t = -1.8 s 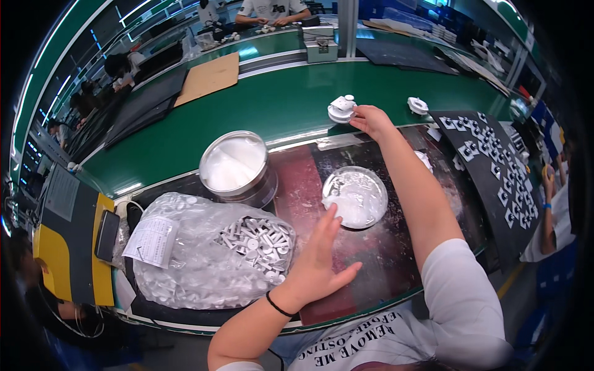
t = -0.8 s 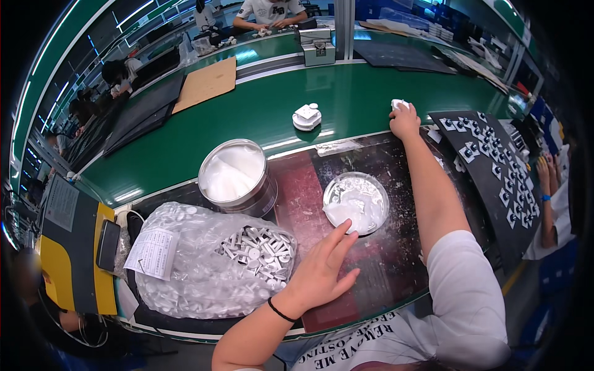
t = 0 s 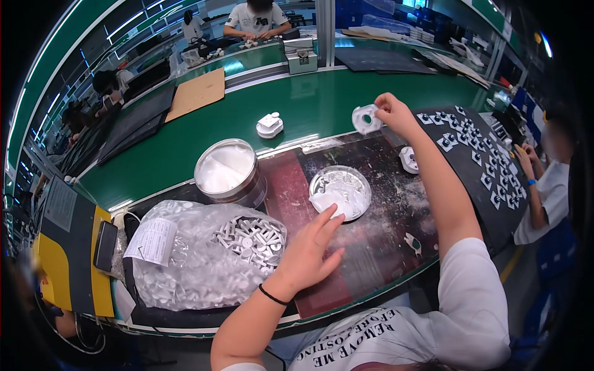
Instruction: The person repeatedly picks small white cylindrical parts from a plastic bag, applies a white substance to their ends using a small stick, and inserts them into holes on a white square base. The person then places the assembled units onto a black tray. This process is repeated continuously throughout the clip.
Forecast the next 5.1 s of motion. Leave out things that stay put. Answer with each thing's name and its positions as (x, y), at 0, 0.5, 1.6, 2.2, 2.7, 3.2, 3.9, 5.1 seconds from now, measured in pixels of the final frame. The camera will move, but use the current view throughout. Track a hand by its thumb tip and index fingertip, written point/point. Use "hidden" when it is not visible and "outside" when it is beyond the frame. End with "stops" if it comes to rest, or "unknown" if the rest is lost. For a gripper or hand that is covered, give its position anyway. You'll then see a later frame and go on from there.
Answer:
white round base with center hole: (367, 119) (370, 270) (349, 272) (349, 272) (349, 272) (349, 272) (349, 272) (348, 256)
white square plate with black ring: (446, 142) (446, 142) (446, 142) (442, 143) (438, 136) (343, 237) (367, 195) (350, 252)
left hand: (340, 252)/(342, 215) (305, 241)/(306, 233) (264, 233)/(261, 226) (263, 234)/(259, 225) (261, 233)/(257, 224) (327, 252)/(333, 241) (344, 282)/(338, 236) (353, 278)/(338, 215)
right hand: (378, 114)/(379, 108) (362, 258)/(350, 261) (449, 144)/(458, 136) (436, 151)/(451, 143) (430, 146)/(443, 137) (353, 255)/(352, 223) (367, 219)/(365, 184) (368, 264)/(356, 252)

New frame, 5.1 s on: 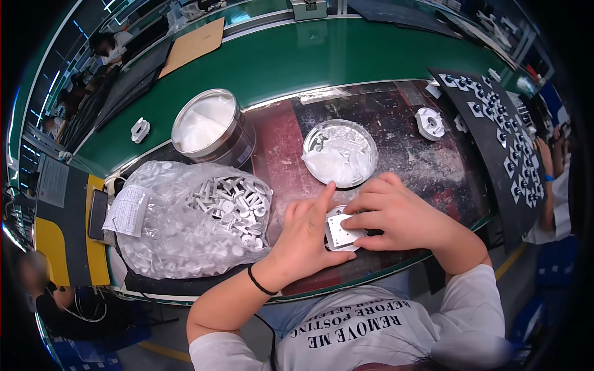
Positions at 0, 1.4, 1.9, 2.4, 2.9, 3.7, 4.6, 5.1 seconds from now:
right hand: (363, 243)/(351, 227) (365, 243)/(353, 228) (366, 242)/(353, 228) (364, 244)/(350, 231) (366, 242)/(354, 229) (368, 241)/(355, 215) (370, 220)/(363, 198) (371, 209)/(367, 193)

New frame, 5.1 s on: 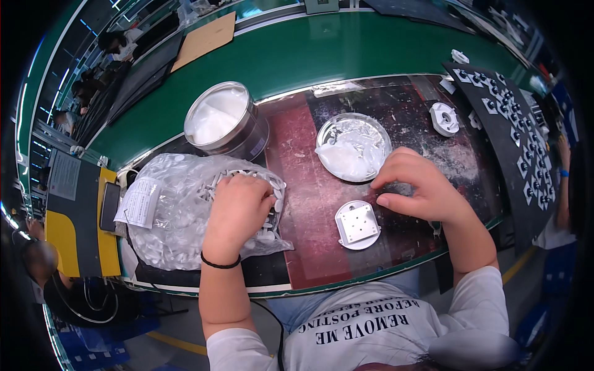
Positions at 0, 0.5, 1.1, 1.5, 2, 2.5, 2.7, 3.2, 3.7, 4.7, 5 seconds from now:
small white pin with disc head: hidden (252, 192) (355, 213) (390, 144) (379, 146) (380, 147) (380, 148) (380, 149) (382, 148) (357, 198) (358, 200)
left hand: (271, 198)/(265, 196) (270, 184)/(266, 181) (353, 239)/(360, 241) (331, 228)/(338, 227) (329, 226)/(338, 222) (329, 227)/(338, 218) (329, 226)/(337, 222) (329, 226)/(337, 221) (330, 226)/(339, 213) (349, 250)/(345, 175) (348, 250)/(344, 174)
right hand: (383, 204)/(380, 188) (377, 211)/(372, 202) (360, 219)/(345, 213) (394, 150)/(392, 140) (388, 150)/(387, 145) unknown

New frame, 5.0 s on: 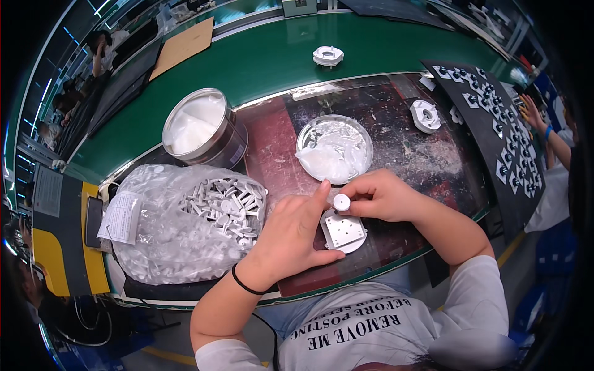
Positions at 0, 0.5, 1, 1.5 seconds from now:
white round base with center hole: (344, 232) (345, 232) (346, 228) (316, 198)
white square plate with black ring: (344, 230) (345, 230) (346, 225) (315, 196)
small white pin with disc head: (342, 202) (343, 207) (342, 205) (303, 176)
left hand: (336, 253)/(327, 177) (335, 252)/(327, 176) (339, 251)/(327, 178) (323, 228)/(263, 160)
right hand: (345, 213)/(337, 204) (350, 214)/(338, 205) (371, 193)/(356, 186) (335, 186)/(316, 176)

